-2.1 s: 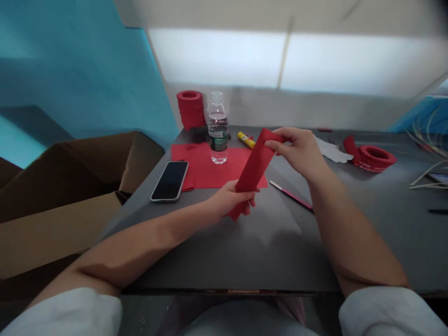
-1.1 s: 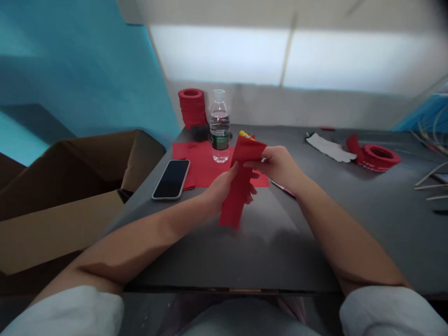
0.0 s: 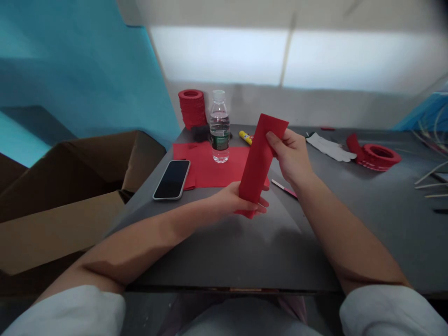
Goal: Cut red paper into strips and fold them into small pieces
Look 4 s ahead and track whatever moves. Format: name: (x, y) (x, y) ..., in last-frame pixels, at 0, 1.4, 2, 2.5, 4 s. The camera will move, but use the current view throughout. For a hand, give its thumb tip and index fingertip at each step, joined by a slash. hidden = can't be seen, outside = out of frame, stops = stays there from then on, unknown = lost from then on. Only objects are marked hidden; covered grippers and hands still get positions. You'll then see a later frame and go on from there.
folded red paper strip: (258, 163) (235, 192) (235, 188) (237, 191) (244, 173)
left hand: (265, 209)/(268, 191) (243, 162)/(250, 165) (251, 177)/(255, 174) (250, 183)/(258, 178) (251, 166)/(254, 182)
right hand: (268, 133)/(262, 139) (252, 167)/(230, 154) (248, 162)/(249, 167) (249, 163)/(251, 172) (253, 165)/(254, 169)

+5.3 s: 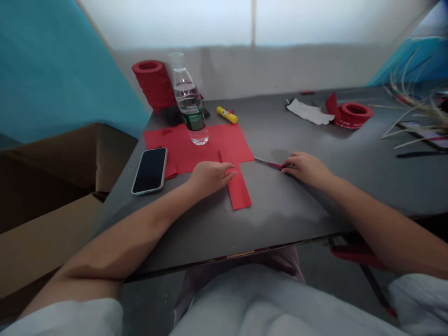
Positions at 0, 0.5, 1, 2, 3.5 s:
folded red paper strip: (234, 179) (235, 178) (246, 184) (253, 203) (248, 192)
pink-handled craft knife: (277, 166) (283, 204) (299, 194) (309, 184) (306, 211)
left hand: (234, 173)/(235, 169) (225, 193)/(252, 186) (244, 191)/(260, 189) (253, 205)/(271, 200) (249, 195)/(265, 187)
right hand: (282, 169)/(283, 169) (292, 210)/(294, 207) (284, 210)/(285, 195) (266, 206)/(265, 202) (326, 223)/(316, 188)

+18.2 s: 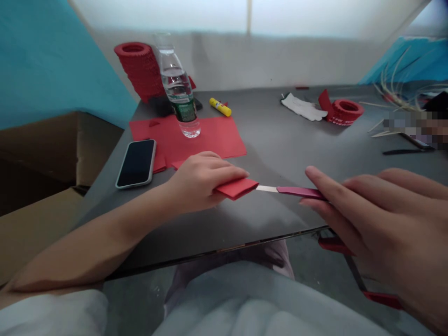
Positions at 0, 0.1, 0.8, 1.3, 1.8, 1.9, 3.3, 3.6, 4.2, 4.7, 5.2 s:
folded red paper strip: (224, 185) (212, 176) (218, 181) (222, 180) (221, 180) (221, 180) (222, 189) (228, 191) (233, 193) (234, 193) (228, 197)
pink-handled craft knife: hidden hidden (275, 192) (276, 193) (271, 191) (270, 190) (263, 191) (268, 193) (272, 196) (262, 193) (256, 199)
left hand: (238, 187)/(247, 178) (237, 185)/(246, 177) (248, 230)/(253, 195) (251, 242)/(259, 197) (252, 242)/(259, 197) (253, 242)/(259, 197) (251, 241)/(255, 204) (255, 244)/(257, 203) (256, 240)/(261, 205) (256, 237)/(257, 199) (236, 240)/(247, 207)

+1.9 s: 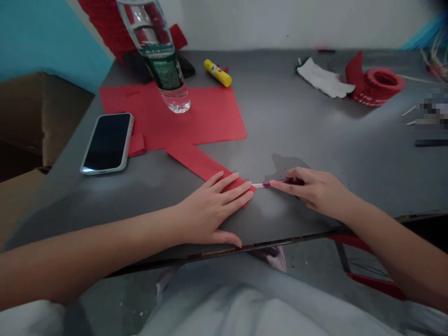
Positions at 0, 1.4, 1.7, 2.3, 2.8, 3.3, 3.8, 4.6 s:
folded red paper strip: (209, 171) (212, 182) (218, 185) (225, 187) (226, 188) (218, 192) stops
pink-handled craft knife: (270, 185) (262, 186) (267, 189) (271, 192) (260, 187) (252, 195) stops
left hand: (243, 248)/(256, 194) (241, 248)/(250, 202) (244, 253)/(253, 201) (247, 245)/(257, 204) (247, 243)/(253, 196) (223, 245)/(240, 205) (219, 248)/(237, 207) (216, 250)/(237, 207)
right hand: (297, 186)/(271, 184) (288, 186)/(262, 185) (296, 192)/(270, 190) (302, 194)/(274, 191) (290, 187)/(263, 186) (281, 199)/(256, 194) stops

